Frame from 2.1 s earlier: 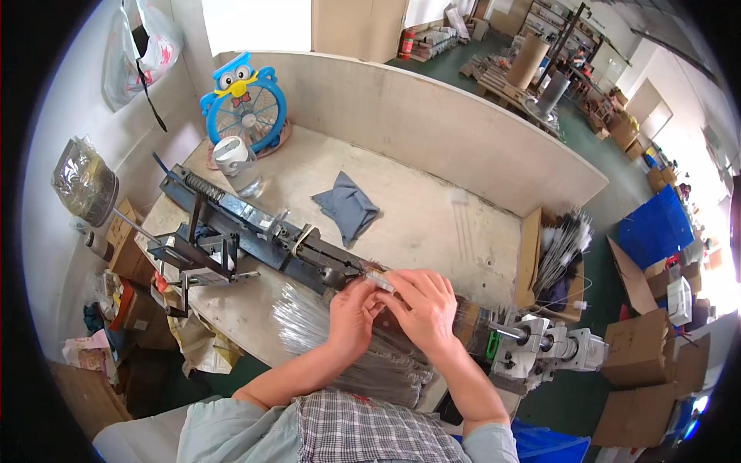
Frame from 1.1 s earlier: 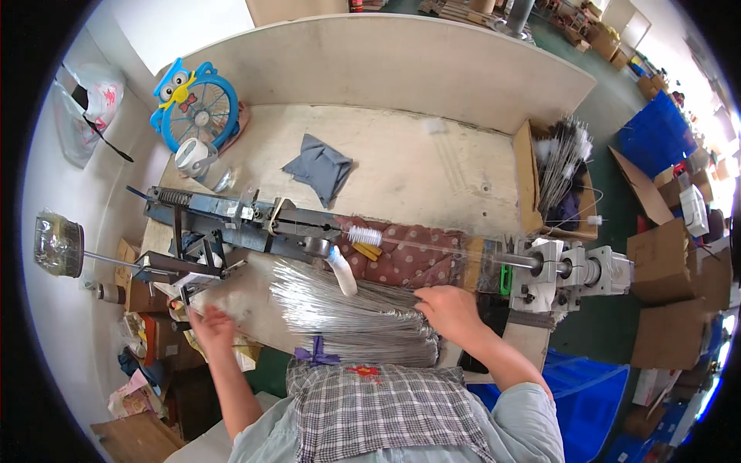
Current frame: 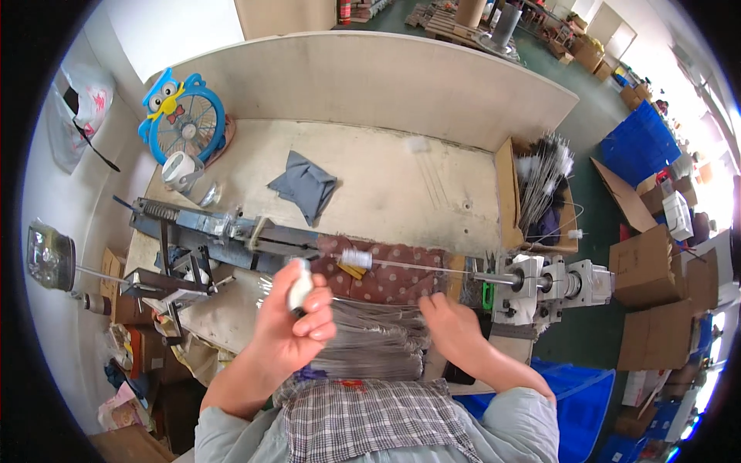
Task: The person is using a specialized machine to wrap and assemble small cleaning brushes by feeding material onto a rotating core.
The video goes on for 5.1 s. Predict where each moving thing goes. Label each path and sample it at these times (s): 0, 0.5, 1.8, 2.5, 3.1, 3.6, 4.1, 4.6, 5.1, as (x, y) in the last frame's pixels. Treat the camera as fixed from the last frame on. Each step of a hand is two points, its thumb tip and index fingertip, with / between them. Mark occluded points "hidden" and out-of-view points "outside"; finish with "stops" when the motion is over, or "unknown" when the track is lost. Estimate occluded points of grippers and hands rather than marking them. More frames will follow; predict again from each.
white-wrapped clamp lever handle: (301, 287) (271, 281) (281, 289) (322, 292) stops
yellow bristle clip: (351, 269) (351, 269) hidden (344, 269) (350, 285) (363, 286) (394, 263) (344, 238) (349, 250)
wire-stem brush with white bristles: hidden (407, 187) (325, 255) (334, 254) stops
white bristle tuft: hidden hidden hidden hidden hidden (240, 288) (375, 260) (335, 250) (335, 254)
left hand: (294, 263)/(315, 279) (436, 285)/(439, 275) (266, 269)/(303, 285) (326, 284)/(328, 279) (220, 296)/(231, 296) (237, 294)/(244, 296) (369, 266)/(378, 265) (332, 260)/(341, 262) (314, 252)/(348, 254)
right hand: (432, 318)/(426, 307) (488, 255)/(481, 240) (323, 257)/(328, 253) (373, 292)/(366, 281) (354, 288)/(358, 279) (373, 285)/(368, 272) (407, 268)/(407, 256) (356, 246)/(356, 237) (349, 258)/(350, 246)

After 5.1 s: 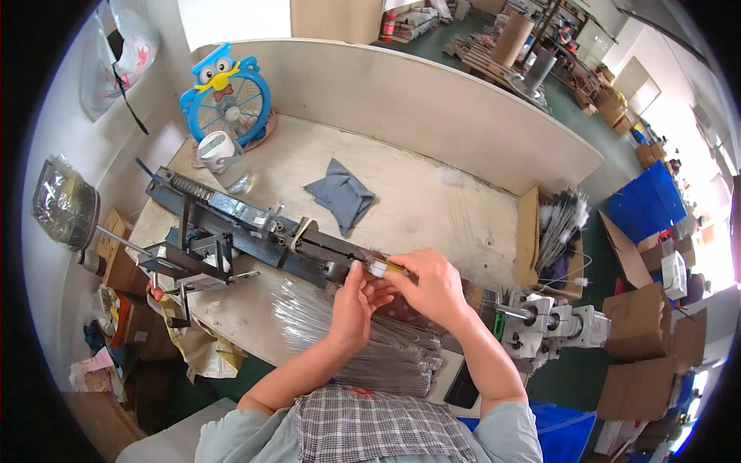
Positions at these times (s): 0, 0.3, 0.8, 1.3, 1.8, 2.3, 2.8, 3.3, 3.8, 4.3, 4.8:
white-wrapped clamp lever handle: (355, 300) (355, 300) (355, 300) (355, 300) (355, 300) (355, 300) (355, 300) (355, 300) (372, 309) (320, 284) (317, 282)
yellow bristle clip: (391, 267) (385, 272) (387, 270) (385, 267) (385, 265) (381, 274) stops
wire-stem brush with white bristles: (377, 265) (377, 265) (377, 265) (382, 268) (386, 271) (406, 276) (406, 276) (406, 276) (406, 276) (406, 276) (401, 273)
left hand: (358, 263)/(388, 271) (361, 272)/(373, 274) (377, 273)/(379, 270) (375, 273)/(378, 271) (354, 266)/(374, 266) (337, 269)/(374, 266) (210, 298)/(219, 297) (192, 304)/(201, 303) (369, 296)/(369, 293) (306, 279)/(338, 304) (438, 288)/(440, 287)
right hand: (393, 275)/(394, 263) (383, 279)/(387, 259) (400, 283)/(399, 269) (398, 284)/(398, 269) (389, 280)/(396, 258) (411, 293)/(412, 280) (413, 336)/(415, 333) (424, 334)/(423, 329) (446, 339)/(440, 330) (515, 334)/(514, 320) (502, 285)/(502, 273)

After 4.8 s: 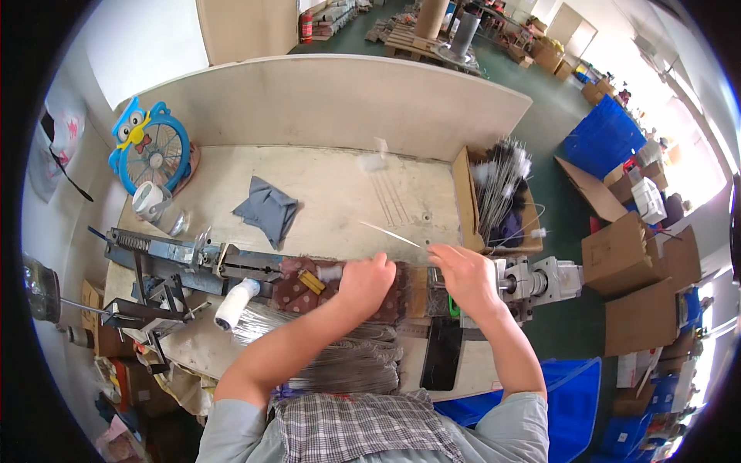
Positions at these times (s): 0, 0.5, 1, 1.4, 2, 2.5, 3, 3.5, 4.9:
white-wrapped clamp lever handle: (236, 304) (236, 304) (238, 308) (298, 310) (289, 310) stops
yellow bristle clip: (311, 281) (311, 281) hidden hidden hidden (315, 303) (349, 278) (335, 274) (309, 273)
wire-stem brush with white bristles: (388, 233) (303, 272) (288, 272) (294, 272) (303, 273) stops
white bristle tuft: hidden hidden hidden hidden hidden (198, 311) (338, 280) (303, 271) (302, 273)
left hand: (381, 277)/(381, 275) (329, 315)/(332, 303) (231, 292)/(267, 301) (302, 301)/(295, 316) (289, 307)/(277, 296) (196, 316)/(203, 316) (337, 287)/(347, 289) (307, 282)/(315, 284) (302, 278)/(304, 275)
right hand: (439, 260)/(435, 248) (335, 282)/(338, 276) (291, 279)/(296, 273) (299, 277)/(299, 269) (310, 299)/(312, 289) (324, 305)/(323, 296) (363, 280)/(362, 267) (354, 276)/(352, 264) (325, 283)/(318, 269)

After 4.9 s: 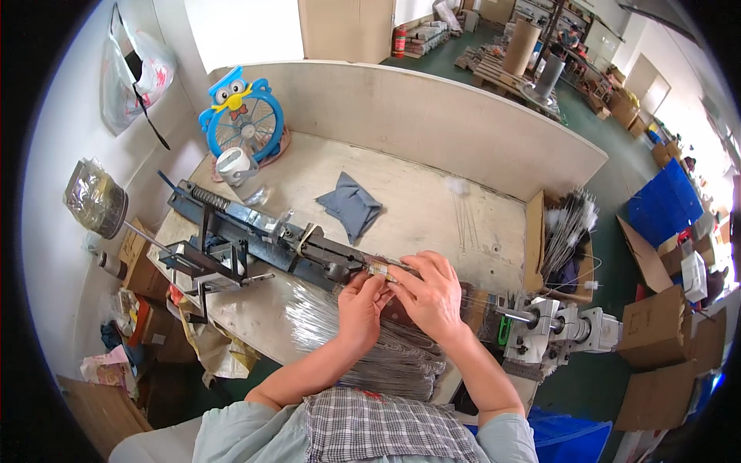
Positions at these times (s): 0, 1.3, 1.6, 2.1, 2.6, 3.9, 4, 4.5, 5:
white-wrapped clamp lever handle: (356, 302) (356, 302) (356, 302) (356, 302) (356, 302) (360, 310) (318, 287) (298, 271) (298, 271)
wire-stem brush with white bristles: (379, 269) (378, 272) (378, 273) (396, 272) (396, 272) (396, 272) (396, 272) (396, 272) hidden
wire-stem brush with white bristles: hidden hidden hidden hidden hidden hidden (372, 334) (510, 257) hidden
left hand: (376, 276)/(378, 273) (374, 276)/(376, 270) (375, 276)/(379, 272) (346, 276)/(375, 275) (186, 302)/(199, 303) (364, 282)/(375, 290) (310, 269)/(331, 290) (396, 336)/(404, 341) (465, 272)/(467, 264)
right hand: (398, 285)/(396, 270) (391, 284)/(390, 264) (401, 288)/(407, 267) (416, 294)/(418, 286) (427, 344)/(425, 338) (444, 343)/(440, 336) (445, 341)/(442, 335) (560, 330)/(555, 321) (483, 295)/(483, 288)

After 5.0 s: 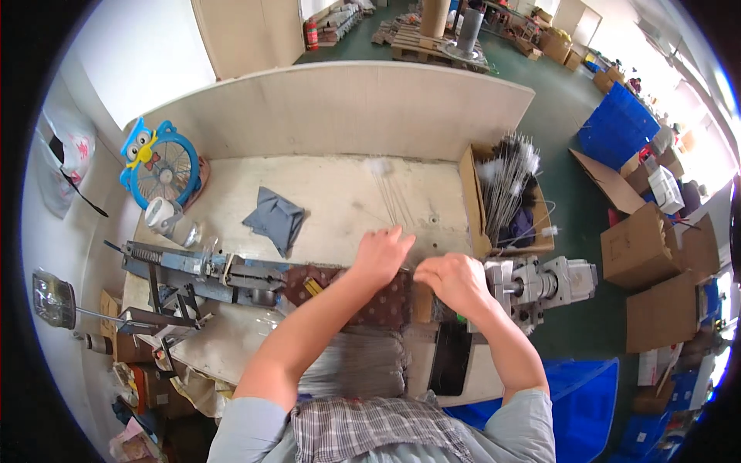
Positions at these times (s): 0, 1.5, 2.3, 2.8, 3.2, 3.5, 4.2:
white-wrapped clamp lever handle: (285, 306) (310, 311) (297, 312) (297, 312) (297, 312) (297, 312) hidden
yellow bristle clip: (314, 287) (314, 287) (317, 294) (323, 292) (326, 297) (337, 291) (317, 265)
white bristle tuft: hidden hidden hidden (224, 309) (225, 310) (256, 313) (308, 276)
left hand: (405, 253)/(405, 244) (310, 301)/(300, 315) (210, 351)/(208, 353) (211, 326)/(228, 324) (222, 314)/(232, 316) (246, 321)/(253, 321) (307, 285)/(317, 286)
right hand: (424, 274)/(424, 267) (304, 278)/(307, 274) (327, 300)/(322, 284) (331, 297)/(331, 285) (336, 301)/(335, 289) (354, 293)/(348, 282) (336, 267)/(333, 258)

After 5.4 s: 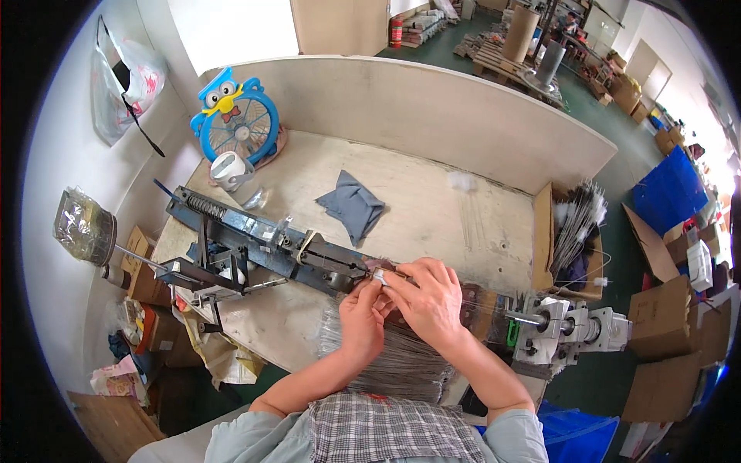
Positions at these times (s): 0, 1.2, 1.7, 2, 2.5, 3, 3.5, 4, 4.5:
white-wrapped clamp lever handle: (366, 307) (366, 307) (366, 307) (366, 307) (366, 307) (366, 307) (366, 307) (366, 307) (308, 291)
wire-stem brush with white bristles: (380, 275) (382, 281) (380, 281) (376, 283) (397, 287) stops
left hand: (376, 285)/(380, 283) (385, 284)/(388, 277) (381, 282)/(386, 277) (384, 285)/(388, 280) (360, 275)/(383, 276) (361, 282)/(383, 280) (178, 308)/(188, 307) (315, 302)/(325, 296) (301, 288)/(336, 310)
right hand: (395, 290)/(393, 276) (406, 293)/(407, 279) (400, 291)/(399, 276) (403, 292)/(404, 279) (416, 296)/(419, 281) (430, 302)/(432, 290) (427, 356)/(432, 350) (453, 348)/(452, 342) (474, 348)/(469, 341)

